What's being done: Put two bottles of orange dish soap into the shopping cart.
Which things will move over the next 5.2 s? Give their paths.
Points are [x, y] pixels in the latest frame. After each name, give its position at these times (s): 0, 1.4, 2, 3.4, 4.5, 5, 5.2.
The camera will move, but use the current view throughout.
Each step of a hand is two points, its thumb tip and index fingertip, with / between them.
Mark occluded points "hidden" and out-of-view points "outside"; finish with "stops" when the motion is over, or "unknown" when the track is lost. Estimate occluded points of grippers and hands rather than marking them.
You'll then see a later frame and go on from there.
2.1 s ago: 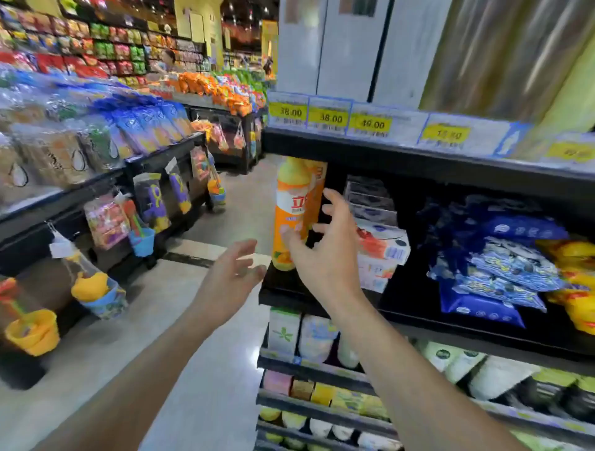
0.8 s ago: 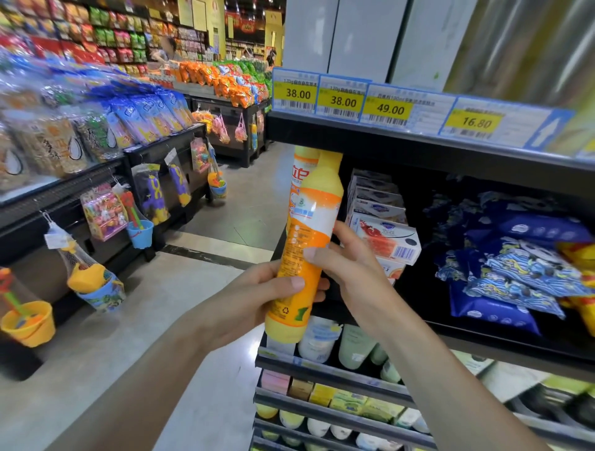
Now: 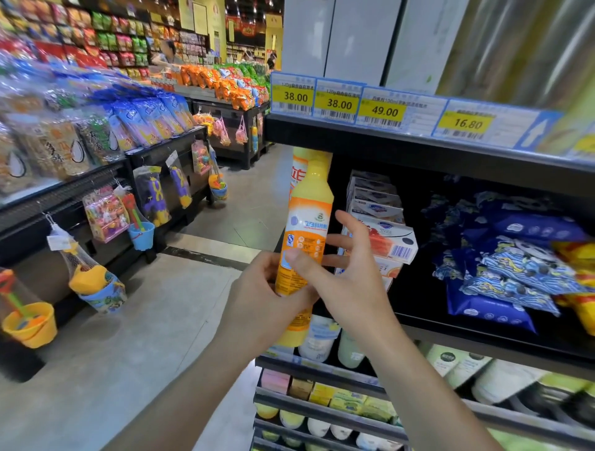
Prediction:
orange dish soap bottle: [303, 251] [325, 258] [327, 268] [452, 246] [445, 243] stops
orange dish soap bottle: [298, 172] [298, 172] [298, 172] [298, 172] [313, 198] hidden hidden
left hand: [319, 284]/[298, 261] [322, 284]/[333, 273] [343, 308]/[317, 279] [303, 241]/[286, 219] [313, 225]/[295, 215] [329, 304]/[291, 279] [334, 313]/[293, 276]
right hand: [287, 250]/[336, 205] [326, 261]/[326, 222] [313, 251]/[339, 212] [436, 241]/[487, 215] [363, 261]/[363, 245] [285, 257]/[329, 206] [280, 267]/[332, 212]

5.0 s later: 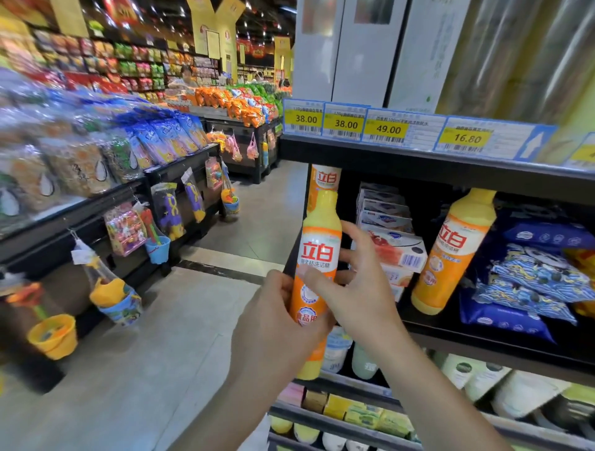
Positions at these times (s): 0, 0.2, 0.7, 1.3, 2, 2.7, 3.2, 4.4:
orange dish soap bottle: [314, 284] [317, 288] [317, 291] [330, 283] [333, 268] [334, 278] [335, 284] [340, 287]
left hand: [341, 310]/[305, 287] [346, 319]/[307, 284] [311, 307]/[324, 305] [333, 317]/[324, 295] [355, 309]/[316, 287] [310, 302]/[331, 304] [330, 298]/[350, 297] [355, 323]/[331, 284]
right hand: [298, 266]/[339, 218] [294, 275]/[342, 223] [307, 282]/[332, 226] [326, 252]/[350, 215] [300, 261]/[351, 225] [321, 273]/[338, 229] [334, 277]/[330, 251] [461, 240]/[525, 218]

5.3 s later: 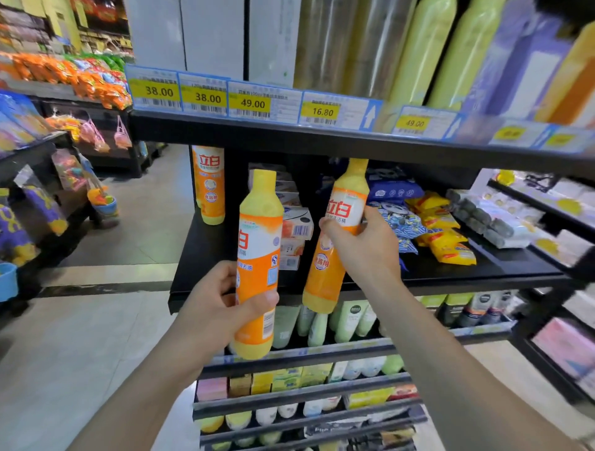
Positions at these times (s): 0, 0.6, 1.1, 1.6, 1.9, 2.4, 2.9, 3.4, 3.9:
orange dish soap bottle: [336, 238] outside outside outside outside outside outside outside outside
orange dish soap bottle: [258, 265] [561, 385] outside outside outside outside outside outside outside
left hand: [274, 298]/[259, 267] [498, 401]/[479, 360] outside outside outside outside outside outside outside
right hand: [324, 217]/[342, 217] [587, 418]/outside outside outside outside outside outside outside outside

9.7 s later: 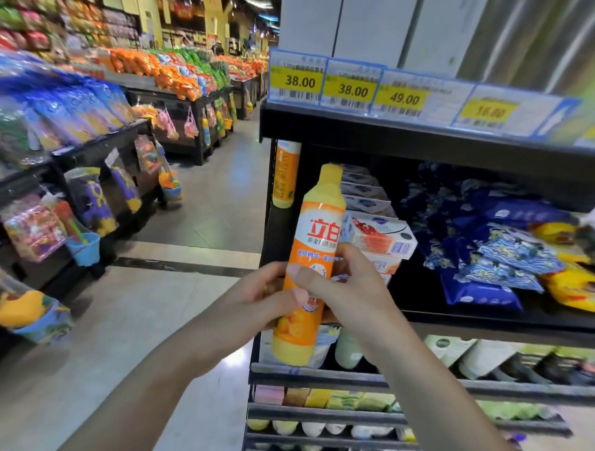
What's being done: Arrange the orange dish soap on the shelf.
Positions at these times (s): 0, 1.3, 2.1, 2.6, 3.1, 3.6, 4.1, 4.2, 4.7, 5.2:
orange dish soap bottle: [311, 265] [308, 263] [308, 269] [307, 264] [316, 255] [320, 266] [324, 279] [332, 278] [447, 253] [442, 234]
left hand: [309, 288]/[313, 263] [308, 309]/[290, 267] [308, 301]/[315, 288] [322, 304]/[297, 273] [344, 314]/[311, 267] [319, 297]/[317, 285] [332, 310]/[331, 288] [343, 316]/[335, 283] [315, 291]/[308, 259] [298, 292]/[289, 269]
right hand: [290, 266]/[309, 250] [292, 271]/[313, 215] [316, 273]/[302, 243] [283, 267]/[328, 208] [297, 265]/[331, 210] [313, 268]/[316, 228] [323, 290]/[323, 245] [322, 299]/[334, 246] [424, 264]/[459, 227] [418, 245]/[461, 211]

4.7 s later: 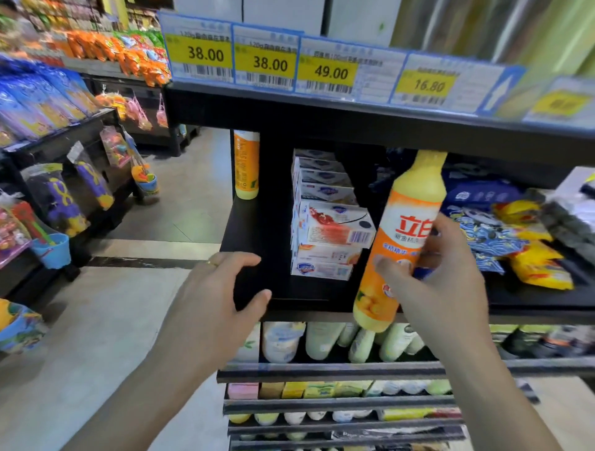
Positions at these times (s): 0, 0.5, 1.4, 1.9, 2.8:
orange dish soap bottle: [401, 242] [400, 220] stops
orange dish soap bottle: [246, 164] [246, 164] [246, 164] [246, 146] [229, 231]
left hand: [268, 289]/[260, 254] [255, 289]/[246, 265] [221, 289]/[215, 260] [219, 291]/[217, 260] [204, 255]/[218, 253]
right hand: [377, 254]/[412, 213] [376, 234]/[419, 195] [217, 186]/[252, 161] [236, 167]/[261, 151] [202, 266]/[229, 226]

